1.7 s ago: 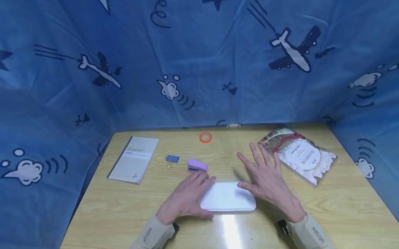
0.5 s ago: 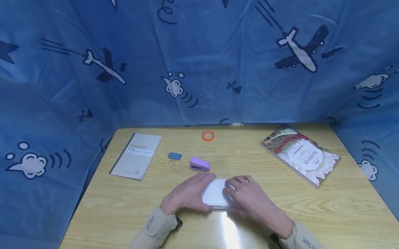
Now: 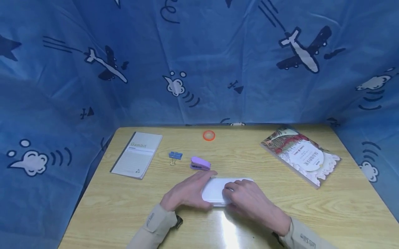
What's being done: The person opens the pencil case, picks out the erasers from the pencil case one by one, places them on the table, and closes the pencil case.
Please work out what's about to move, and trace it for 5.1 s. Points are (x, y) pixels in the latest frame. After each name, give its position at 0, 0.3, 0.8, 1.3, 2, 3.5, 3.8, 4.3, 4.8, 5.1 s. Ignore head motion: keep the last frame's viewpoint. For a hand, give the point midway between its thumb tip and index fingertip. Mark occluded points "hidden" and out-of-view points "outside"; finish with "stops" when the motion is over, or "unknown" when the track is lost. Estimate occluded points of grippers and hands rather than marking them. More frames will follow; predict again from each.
white plastic pencil case: (228, 192) (228, 192) (228, 191) (228, 191) (220, 192) (223, 185) stops
left hand: (214, 186) (213, 185) (213, 185) (213, 187) (204, 184) (198, 184) stops
right hand: (228, 196) (229, 196) (230, 194) (230, 195) (229, 194) (224, 157) (219, 161) (210, 186) stops

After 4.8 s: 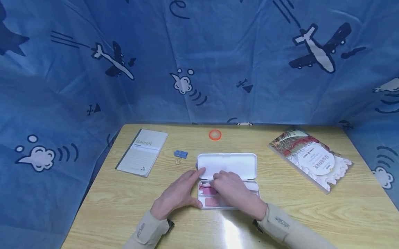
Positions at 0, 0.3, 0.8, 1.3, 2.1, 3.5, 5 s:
pink eraser: (209, 191) (209, 191) (211, 189) (232, 180) (269, 180) (276, 184) (277, 185)
right hand: (215, 189) (215, 187) (217, 185) (236, 179) (272, 179) (278, 183) (237, 184)

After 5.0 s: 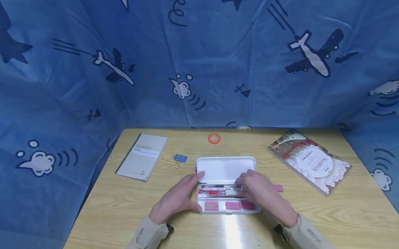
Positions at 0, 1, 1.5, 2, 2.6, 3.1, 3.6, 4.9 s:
pale green eraser: (232, 192) (232, 192) (236, 185) (256, 182) (291, 183) (300, 188) stops
right hand: (236, 187) (233, 189) (237, 183) (257, 180) (290, 182) (297, 187) (296, 188) (260, 184)

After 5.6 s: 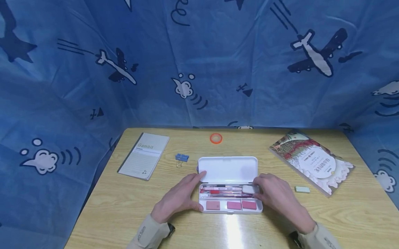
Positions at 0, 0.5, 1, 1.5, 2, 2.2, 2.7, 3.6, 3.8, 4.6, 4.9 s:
white eraser: (249, 189) (249, 189) (250, 189) (252, 185) (264, 188) (272, 192) (281, 201) stops
right hand: (252, 188) (252, 188) (252, 188) (253, 183) (265, 186) (271, 190) (280, 200) (281, 200) (278, 196) (220, 201) (218, 204)

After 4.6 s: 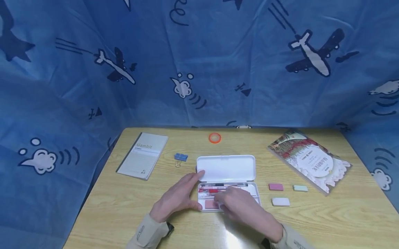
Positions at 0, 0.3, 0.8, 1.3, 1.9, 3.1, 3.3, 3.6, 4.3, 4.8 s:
salmon pink eraser: (212, 204) (212, 204) (212, 204) (211, 204) (219, 200) (306, 203) stops
right hand: (219, 200) (217, 203) (216, 201) (215, 200) (219, 195) (298, 197) (300, 197) (302, 195) (300, 194) (262, 189)

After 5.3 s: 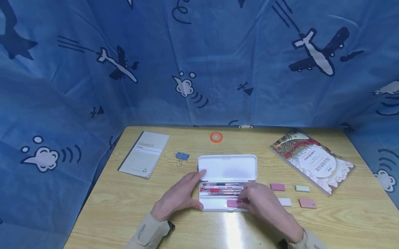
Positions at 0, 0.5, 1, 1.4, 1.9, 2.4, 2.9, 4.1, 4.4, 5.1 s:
pink eraser: (234, 203) (233, 203) (233, 205) (233, 205) (258, 203) (288, 223) (286, 222) (286, 221) hidden hidden
right hand: (237, 199) (237, 201) (234, 200) (234, 198) (259, 200) (289, 218) (287, 216) (267, 200) (255, 197) (252, 200)

